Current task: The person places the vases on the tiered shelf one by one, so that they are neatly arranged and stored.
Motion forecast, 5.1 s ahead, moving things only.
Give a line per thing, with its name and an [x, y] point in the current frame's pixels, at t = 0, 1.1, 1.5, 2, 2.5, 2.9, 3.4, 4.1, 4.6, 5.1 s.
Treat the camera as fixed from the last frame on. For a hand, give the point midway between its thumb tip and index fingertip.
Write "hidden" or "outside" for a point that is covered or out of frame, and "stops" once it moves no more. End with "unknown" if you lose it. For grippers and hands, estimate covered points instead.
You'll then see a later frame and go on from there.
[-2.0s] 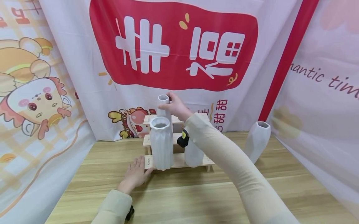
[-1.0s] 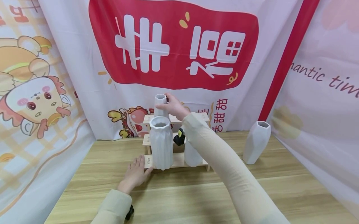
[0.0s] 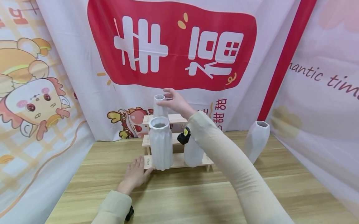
right hand: [158, 96] [185, 96] [198, 100] [215, 105] [231, 110] [242, 114] [254, 115] [261, 119] [260, 125] [257, 129]

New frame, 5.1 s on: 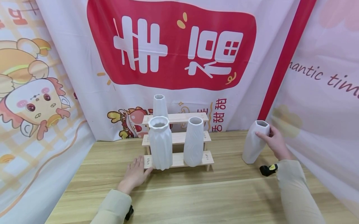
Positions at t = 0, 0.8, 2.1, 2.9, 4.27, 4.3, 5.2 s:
white faceted vase: [255, 142] [255, 142] [239, 122] [219, 116] [191, 113] [191, 113] [188, 114]
right hand: [256, 129] [256, 129] [238, 108] [218, 99] [188, 101] stops

